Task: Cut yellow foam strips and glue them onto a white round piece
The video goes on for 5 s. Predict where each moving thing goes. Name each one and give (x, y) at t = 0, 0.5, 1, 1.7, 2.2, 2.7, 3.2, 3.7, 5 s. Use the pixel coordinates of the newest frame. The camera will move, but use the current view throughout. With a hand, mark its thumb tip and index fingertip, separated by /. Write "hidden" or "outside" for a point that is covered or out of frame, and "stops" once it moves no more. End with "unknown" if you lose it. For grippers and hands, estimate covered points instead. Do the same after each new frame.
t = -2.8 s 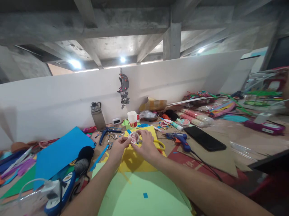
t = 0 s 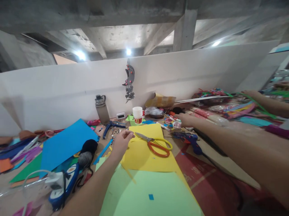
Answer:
scissors with yellow and orange handles: (153, 143) (149, 142) (146, 133) (141, 135) (143, 134) (143, 135) (145, 134) (145, 133) (143, 136)
yellow foam sheet: (144, 149) (144, 149) (143, 149) (140, 148) (140, 151) (139, 151) (132, 146) (134, 146) (136, 153)
left hand: (134, 132)/(133, 134) (128, 139)/(126, 140) unknown

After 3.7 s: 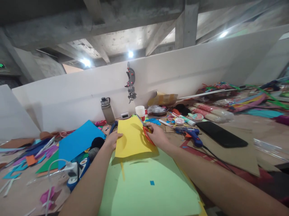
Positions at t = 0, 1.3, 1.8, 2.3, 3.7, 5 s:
scissors with yellow and orange handles: (146, 128) (144, 131) (144, 133) (145, 130) (146, 131) (146, 135)
yellow foam sheet: (134, 139) (138, 144) stops
left hand: (124, 134)/(125, 128) (129, 137)/(129, 134) stops
right hand: (146, 131)/(145, 127) (146, 135)/(145, 130) (146, 136)/(145, 132) (147, 134)/(147, 129) (148, 134)/(147, 129) (147, 138)/(148, 136)

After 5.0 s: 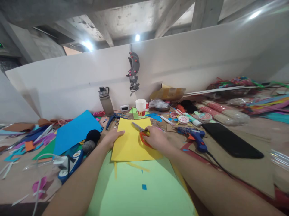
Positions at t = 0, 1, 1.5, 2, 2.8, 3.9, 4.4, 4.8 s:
white round tape roll with red print: (183, 119) (183, 119) (183, 119) (183, 119) (183, 119) (183, 119) (165, 120) (149, 121)
scissors with yellow and orange handles: (143, 132) (145, 128) (146, 129) (147, 130) (148, 131) (147, 133) (156, 136) (156, 136)
yellow foam sheet: (134, 140) (118, 130) (105, 119) (131, 141) hidden (124, 147) (126, 151) (126, 151)
left hand: (126, 132)/(127, 130) (114, 124)/(114, 120) (103, 116)/(102, 113) (123, 130)/(126, 127) unknown
right hand: (144, 135)/(146, 132) (148, 129)/(149, 125) (150, 130)/(152, 125) (151, 131)/(151, 128) (151, 132)/(153, 127) (149, 127)/(152, 125) (167, 109)/(174, 111) unknown

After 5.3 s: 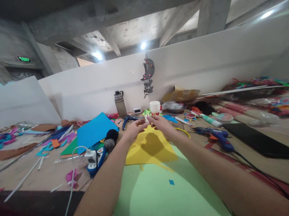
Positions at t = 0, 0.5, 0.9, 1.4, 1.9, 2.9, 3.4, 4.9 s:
left hand: (149, 123)/(148, 120) (146, 123)/(145, 120) (143, 120)/(143, 118) (141, 119)/(142, 119) (146, 123)/(145, 121) (148, 124)/(146, 122) stops
right hand: (147, 116)/(147, 120) (152, 115)/(151, 107) (151, 117)/(149, 111) (152, 117)/(151, 109) (147, 123)/(147, 116) (153, 117)/(148, 117) (151, 119)/(149, 120) (151, 119)/(150, 121)

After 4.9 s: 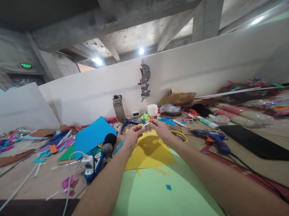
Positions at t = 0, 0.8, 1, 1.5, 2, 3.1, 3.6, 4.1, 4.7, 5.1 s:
left hand: (146, 128)/(144, 128) (145, 128)/(143, 127) (145, 128)/(143, 127) (144, 127)/(141, 126) (145, 127)/(142, 127) (140, 123)/(142, 125) (146, 128)/(143, 127) (144, 126)/(143, 125) stops
right hand: (148, 123)/(147, 125) (149, 122)/(146, 123) (149, 122)/(146, 122) (149, 122)/(145, 122) (149, 122)/(146, 120) (144, 127)/(144, 121) stops

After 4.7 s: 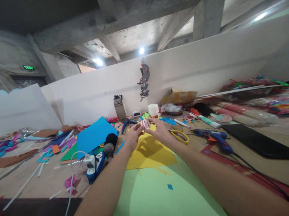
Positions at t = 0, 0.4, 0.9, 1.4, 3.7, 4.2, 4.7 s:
white round tape roll with red print: (145, 124) (146, 124) (147, 124) (147, 124) (192, 120) (196, 121) (196, 121)
right hand: (145, 129)/(145, 120) (145, 128)/(147, 121) (145, 128)/(147, 120) (146, 128)/(147, 120) (189, 112)/(191, 109) unknown

